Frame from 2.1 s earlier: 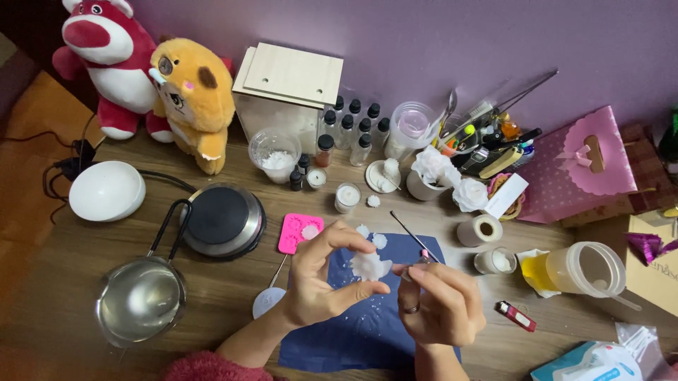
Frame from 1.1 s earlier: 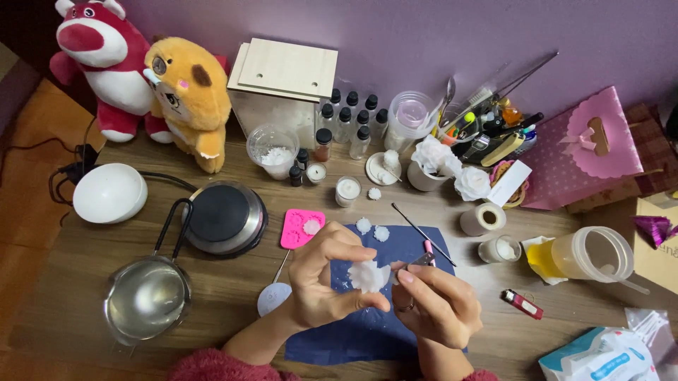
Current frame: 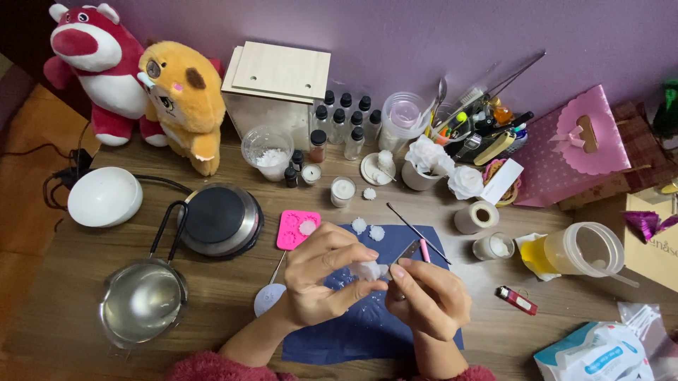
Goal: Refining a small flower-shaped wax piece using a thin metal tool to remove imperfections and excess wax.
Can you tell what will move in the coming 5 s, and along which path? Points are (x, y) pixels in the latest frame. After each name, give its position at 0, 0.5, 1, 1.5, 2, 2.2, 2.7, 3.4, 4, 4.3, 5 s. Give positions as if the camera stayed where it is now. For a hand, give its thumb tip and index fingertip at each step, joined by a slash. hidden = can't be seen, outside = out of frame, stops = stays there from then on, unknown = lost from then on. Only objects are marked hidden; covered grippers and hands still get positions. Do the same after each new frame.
white wax flower: (368, 271) (372, 266) (375, 274) (376, 285) (380, 284) (384, 300) (388, 293) (390, 281) (372, 253) (375, 257) (372, 266)
thin metal blade: (404, 255) (410, 254) (425, 261) (411, 264) (415, 259) (405, 267) (413, 259) (405, 248) (423, 243) (411, 245) (398, 276)
left hand: (385, 285)/(372, 252) (369, 270)/(365, 256) (376, 280)/(369, 268) (374, 289)/(365, 275) (382, 289)/(373, 278) (382, 304)/(370, 289) (389, 297)/(381, 285) (388, 283)/(379, 274) (372, 258)/(374, 240) (376, 259)/(378, 237) (376, 272)/(384, 253)
right hand: (396, 275)/(396, 270) (399, 269)/(397, 270) (412, 273)/(399, 275) (405, 285)/(401, 286) (414, 277)/(403, 278) (402, 305)/(403, 293) (409, 291)/(409, 281) (397, 284)/(405, 272) (415, 265)/(413, 256) (409, 240)/(407, 242) (396, 262)/(392, 271)

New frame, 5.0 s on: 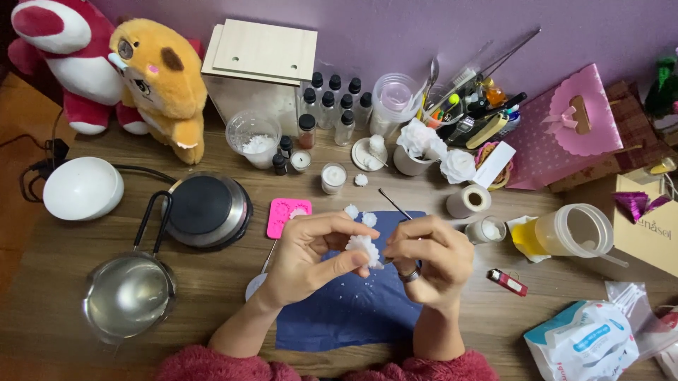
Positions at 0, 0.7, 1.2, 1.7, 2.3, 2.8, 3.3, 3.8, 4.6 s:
white wax flower: (363, 251) (368, 257) (373, 259) (377, 256) (381, 255) (382, 258) (383, 255) (379, 242) (383, 244)
thin metal blade: (390, 260) (388, 265) hidden hidden hidden hidden hidden hidden (408, 234)
left hand: (368, 258)/(375, 238) (372, 265)/(377, 243) (377, 260)/(383, 244) (380, 277)/(388, 238) (381, 270)/(390, 238) (380, 272)/(389, 234) (382, 270)/(387, 232) (385, 260)/(384, 221) (374, 260)/(383, 223)
right hand: (388, 246)/(384, 255) (385, 250)/(383, 264) (383, 264)/(384, 265) (387, 261)/(389, 261) (387, 252)/(396, 265) (389, 244)/(394, 265) (398, 239)/(396, 263) (420, 233)/(397, 256) (421, 244)/(403, 244)

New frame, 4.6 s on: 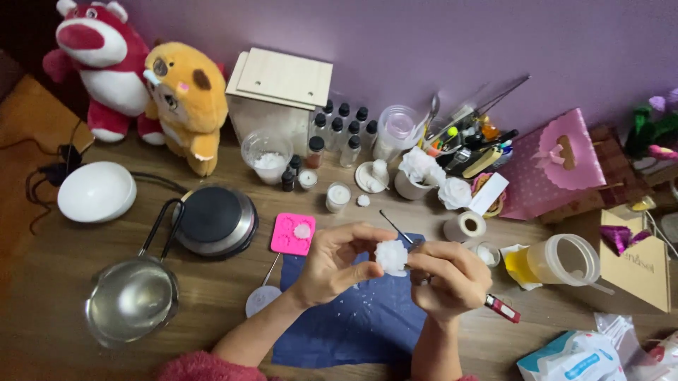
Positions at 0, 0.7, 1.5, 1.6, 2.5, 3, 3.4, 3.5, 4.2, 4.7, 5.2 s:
white wax flower: (391, 256) (390, 257) (359, 239) (351, 233) (303, 269) (340, 238) (351, 236) (351, 238) (356, 240) (381, 235) (363, 237)
thin metal blade: (413, 249) hidden hidden hidden (313, 276) (353, 260) (364, 260) (364, 261) (379, 262) (390, 264) (389, 258)
left hand: (383, 271)/(391, 238) (383, 272)/(394, 238) (366, 260)/(351, 226) (359, 254)/(340, 221) (304, 272)/(299, 250) (292, 276)/(289, 274) (293, 279)/(289, 278) (293, 279)/(289, 276) (339, 272)/(340, 270) (384, 236)/(393, 212) (371, 259)/(364, 224)
right hand: (425, 259)/(409, 258) (411, 264)/(403, 263) (414, 253)/(416, 248) (416, 254)/(425, 247) (305, 278)/(306, 273) (340, 255)/(339, 251) (350, 254)/(352, 251) (350, 253)/(351, 251) (354, 260)/(355, 256) (379, 252)/(383, 252) (403, 253)/(401, 254)

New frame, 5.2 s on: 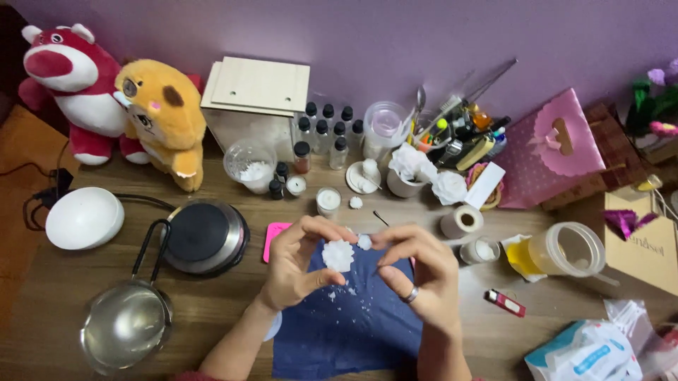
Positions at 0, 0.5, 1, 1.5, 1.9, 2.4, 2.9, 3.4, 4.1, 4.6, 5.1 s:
white wax flower: (338, 255) (339, 246) (343, 254) (343, 259) (345, 264) (347, 262) (351, 251) (348, 249) (338, 290) (334, 263) (350, 273)
thin metal blade: (371, 272) (369, 267) (366, 261) hidden hidden hidden hidden hidden (371, 280) (373, 259) (369, 254)
left hand: (347, 279)/(338, 241) (335, 263)/(351, 227) (344, 274)/(352, 236) (336, 278)/(356, 241) (336, 282)/(360, 248) (339, 279)/(363, 248) (343, 264)/(367, 237) (341, 265)/(361, 235) (347, 316)/(345, 270) (343, 287)/(335, 245) (357, 297)/(355, 254)
right hand: (380, 269)/(380, 269) (372, 257)/(374, 254) (371, 265)/(373, 264) (372, 279)/(370, 271) (370, 281)/(370, 272) (373, 273)/(367, 271) (369, 258)/(364, 261) (360, 277)/(360, 282) (367, 277)/(371, 276) (377, 270)/(373, 266) (371, 277)/(372, 272)

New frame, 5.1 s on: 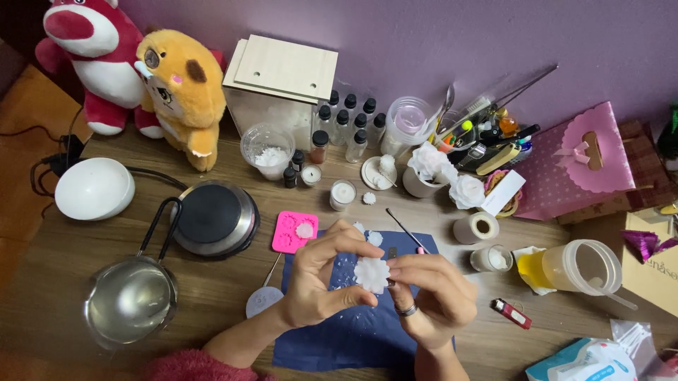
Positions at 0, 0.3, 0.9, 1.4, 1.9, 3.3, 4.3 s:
white wax flower: (372, 274) (374, 275) (367, 273) (359, 263) (358, 274) (371, 278) (378, 274)
thin metal blade: (392, 256) (403, 254) (416, 292) (414, 278) (416, 272) (410, 265) (396, 253)
left hand: (378, 300)/(377, 254) (381, 300)/(375, 257) (366, 287)/(388, 255) (358, 281)/(369, 247) (371, 300)/(363, 257) (369, 284)/(373, 267) (376, 279)/(375, 261)
right hand: (393, 280)/(393, 274) (397, 280)/(396, 275) (414, 311)/(404, 298) (416, 285)/(407, 281) (397, 284)/(394, 284) (401, 285)/(398, 283) (399, 276)/(397, 271)

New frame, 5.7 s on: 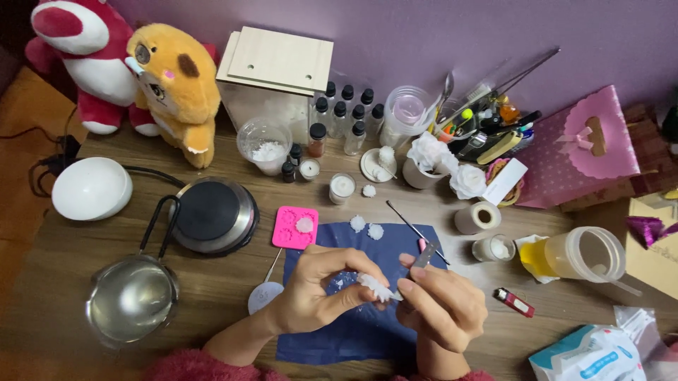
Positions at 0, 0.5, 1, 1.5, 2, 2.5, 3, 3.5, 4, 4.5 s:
white wax flower: (376, 287) (380, 294) (378, 304) (380, 296) (379, 300) (374, 308) (371, 306) (372, 300) (362, 274) (365, 267)
thin metal blade: (423, 259) (407, 260) (404, 264) (409, 262) (405, 261) (399, 266) (391, 275) (392, 300) (419, 260) (414, 247)
left hand: (379, 295)/(384, 285) (382, 299)/(384, 296) (379, 310)/(384, 309) (387, 302)/(384, 301) (377, 304)/(383, 290) (365, 307)/(378, 294) (366, 305)/(375, 294) (373, 306)/(377, 300) (365, 282)/(373, 270) (365, 278)/(372, 266)
right hand: (400, 294)/(406, 283) (395, 306)/(402, 288) (400, 309)/(403, 296) (402, 302)/(405, 288) (401, 290)/(402, 285) (402, 297)/(391, 292) (402, 296)/(383, 295) (403, 295)/(389, 292) (424, 271)/(403, 279) (402, 280)/(398, 271)

